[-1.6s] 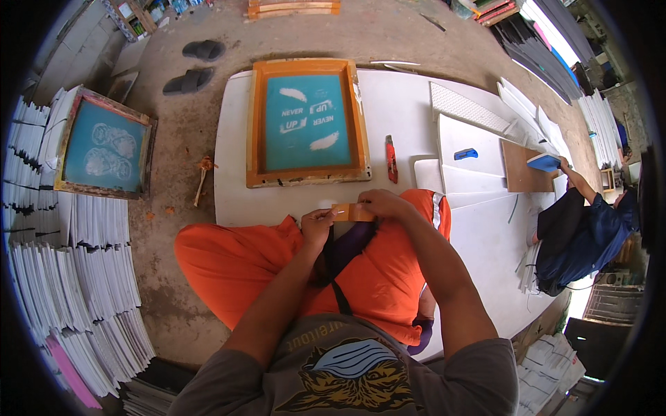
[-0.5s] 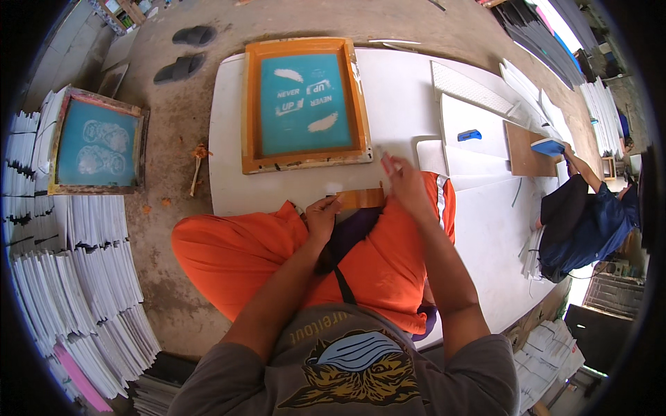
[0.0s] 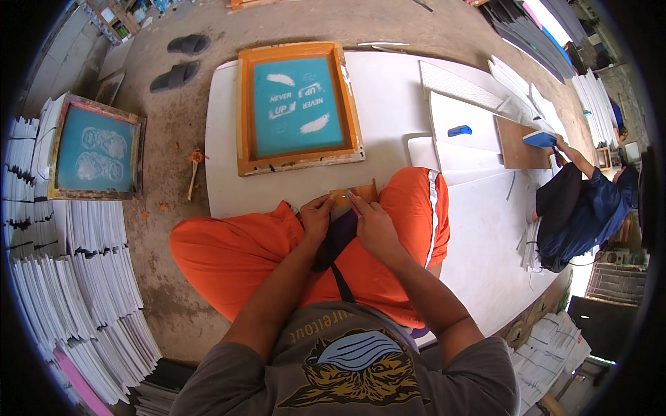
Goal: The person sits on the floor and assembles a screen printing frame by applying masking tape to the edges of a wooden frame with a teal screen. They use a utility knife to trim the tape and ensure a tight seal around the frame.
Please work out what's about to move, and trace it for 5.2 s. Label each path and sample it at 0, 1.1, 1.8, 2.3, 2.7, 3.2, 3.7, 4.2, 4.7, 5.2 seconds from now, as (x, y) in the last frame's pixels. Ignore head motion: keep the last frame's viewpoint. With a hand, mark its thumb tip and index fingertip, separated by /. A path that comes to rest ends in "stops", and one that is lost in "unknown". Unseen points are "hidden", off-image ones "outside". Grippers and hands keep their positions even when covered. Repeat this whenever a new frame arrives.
red utility knife: (355, 205) (350, 217) (391, 132) (396, 138) stops
short piece of brown tape: (339, 199) (327, 194) (338, 174) (355, 163) stops
left hand: (333, 195)/(333, 195) (324, 193)/(324, 192) (335, 176)/(333, 170) (351, 164)/(348, 161) (353, 164)/(346, 163) (352, 179)/(348, 162) (349, 183)/(353, 165) stops
right hand: (362, 217)/(356, 195) (357, 223)/(352, 207) (395, 137)/(397, 135) (357, 160)/(358, 162) stops

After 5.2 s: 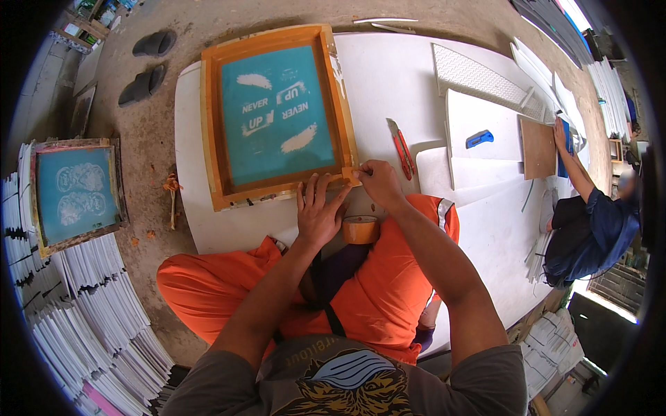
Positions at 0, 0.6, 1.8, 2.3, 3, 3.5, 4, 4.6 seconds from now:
red utility knife: (401, 149) (401, 149) (401, 149) (401, 149) (401, 149) (401, 142) (375, 166) (367, 181)
left hand: (341, 206)/(350, 184) (341, 205)/(350, 184) (341, 203)/(348, 184) (342, 169)/(334, 171) (338, 170)/(335, 171) (340, 167)/(334, 167) (333, 157)/(328, 160) (329, 156)/(325, 158)
right hand: (356, 172)/(362, 173) (354, 172)/(361, 173) (359, 166)/(367, 168) (348, 180)/(364, 178) (350, 166)/(362, 174) (394, 148)/(411, 144) (383, 169)/(382, 160) (380, 185)/(373, 178)

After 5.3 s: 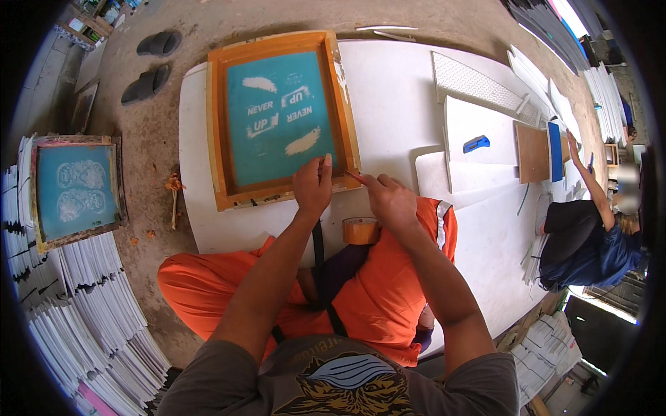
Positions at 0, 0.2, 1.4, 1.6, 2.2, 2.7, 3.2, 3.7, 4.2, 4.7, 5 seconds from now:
red utility knife: (365, 181) (368, 167) (393, 141) (393, 140) (393, 140) (396, 148) stops
left hand: (329, 160)/(327, 162) (329, 161)/(326, 162) (356, 188)/(341, 175) (356, 189)/(339, 174) (358, 188)/(340, 174) (341, 177)/(339, 174) (338, 183)/(341, 172) (345, 184)/(342, 171) (347, 196)/(343, 171) (333, 208)/(342, 184) (333, 212)/(342, 189)
right hand: (373, 186)/(367, 177) (374, 172)/(373, 164) (384, 154)/(390, 140) (383, 154)/(390, 140) (380, 154)/(387, 140) (349, 168)/(361, 172) (351, 171)/(362, 171) (347, 170)/(362, 168) (347, 174)/(358, 170) (346, 168)/(356, 172) (346, 165)/(356, 173)

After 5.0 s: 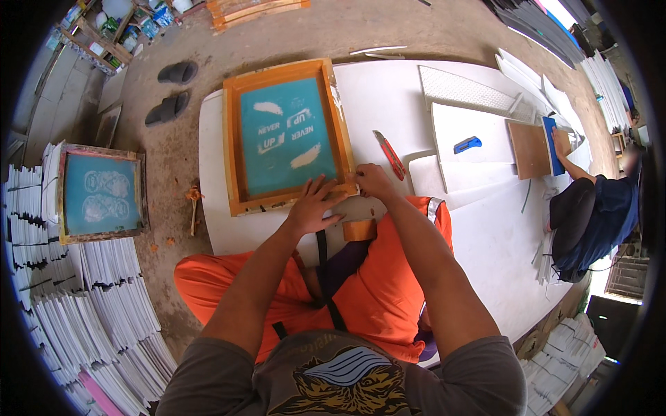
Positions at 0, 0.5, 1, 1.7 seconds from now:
left hand: (338, 218)/(346, 197) (337, 213)/(339, 203) (343, 211)/(343, 194) (332, 209)/(324, 193)
right hand: (348, 175)/(359, 183) (354, 173)/(362, 181) (360, 202)/(362, 181) (362, 202)/(351, 188)

